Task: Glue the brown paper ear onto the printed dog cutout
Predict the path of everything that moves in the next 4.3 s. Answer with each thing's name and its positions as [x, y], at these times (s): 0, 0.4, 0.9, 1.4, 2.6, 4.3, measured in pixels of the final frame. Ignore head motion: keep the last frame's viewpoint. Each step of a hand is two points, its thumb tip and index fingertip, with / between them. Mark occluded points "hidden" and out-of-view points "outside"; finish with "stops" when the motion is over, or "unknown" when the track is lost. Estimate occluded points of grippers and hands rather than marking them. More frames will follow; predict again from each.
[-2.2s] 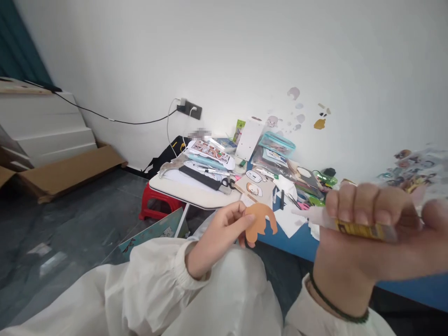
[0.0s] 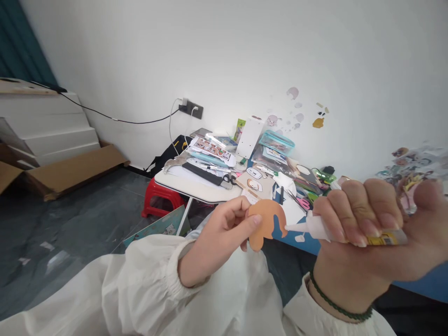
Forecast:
brown paper ear cutout: [266, 220] [265, 222] [268, 230] [269, 228] [266, 216] [261, 195]
glue bottle with yellow label: [352, 231] [355, 230] [354, 222] [354, 226] [356, 235] [343, 239]
left hand: [264, 213]/[247, 229] [266, 213]/[246, 230] [269, 219]/[251, 234] [270, 217]/[252, 233] [264, 208]/[248, 225] [266, 204]/[261, 208]
right hand: outside/[394, 233] outside/[399, 230] outside/[397, 221] outside/[401, 227] outside/[409, 244] [382, 250]/[328, 236]

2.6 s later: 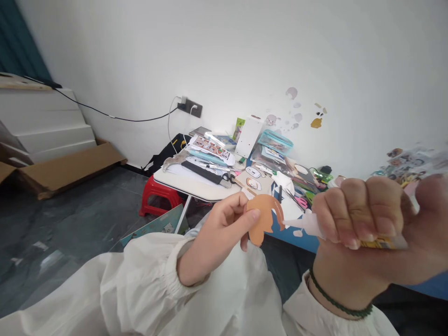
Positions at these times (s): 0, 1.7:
brown paper ear cutout: [265, 215] [260, 194]
glue bottle with yellow label: [351, 232] [339, 237]
left hand: [263, 206]/[247, 223] [265, 203]/[259, 206]
right hand: outside/[401, 241] [376, 247]/[325, 234]

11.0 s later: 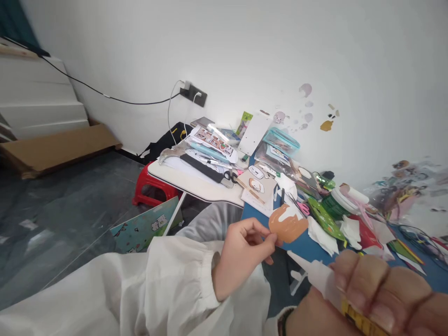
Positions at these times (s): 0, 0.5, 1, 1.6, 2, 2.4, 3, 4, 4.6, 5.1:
brown paper ear cutout: [288, 226] [290, 227] [266, 194] [255, 187] [251, 185] [246, 189] [253, 196] [275, 223] [292, 199] [273, 185]
glue bottle with yellow label: [339, 297] [336, 253] [335, 235] [296, 199] [289, 179] [278, 178] stops
left hand: [281, 237]/[268, 242] [281, 238]/[270, 244] [258, 203]/[258, 209] [250, 193]/[248, 201] [246, 192]/[244, 199] [239, 189]/[234, 195] [245, 193]/[245, 200] [262, 214]/[257, 216] [246, 199]/[251, 195] [255, 191]/[259, 184]

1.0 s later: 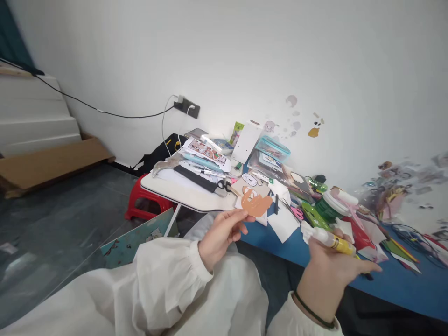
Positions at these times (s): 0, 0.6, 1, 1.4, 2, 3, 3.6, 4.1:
brown paper ear cutout: [256, 203] [246, 196] [243, 194] [238, 198] [245, 204] [265, 231] [283, 205] [266, 193]
glue bottle with yellow label: [328, 239] [288, 205] [281, 186] [272, 185] stops
left hand: [249, 212]/[250, 217] [242, 202]/[240, 210] [237, 201]/[237, 208] [231, 199]/[227, 205] [237, 203]/[238, 209] [252, 222]/[249, 225] [239, 208]/[244, 204] [249, 199]/[252, 192]
right hand: [353, 230]/[330, 218] [298, 204]/[289, 198] [287, 184]/[284, 180] [275, 181]/[276, 178] [275, 185]/[276, 182] [273, 233]/[254, 222] [286, 204]/[277, 196] [267, 195]/[265, 189]

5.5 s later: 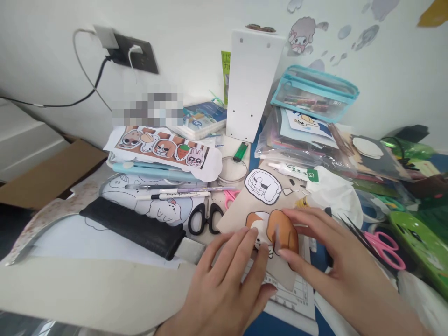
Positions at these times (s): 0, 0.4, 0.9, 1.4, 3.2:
brown paper ear cutout: [283, 233] [272, 227] [272, 226] [274, 226] [269, 226]
left hand: [269, 283]/[267, 250] [272, 287]/[266, 250] [271, 285]/[266, 260] [277, 303]/[267, 259] unknown
right hand: [288, 246]/[285, 215] [273, 237]/[272, 210] [275, 236]/[270, 208] [274, 233]/[272, 209] [274, 239]/[258, 219]

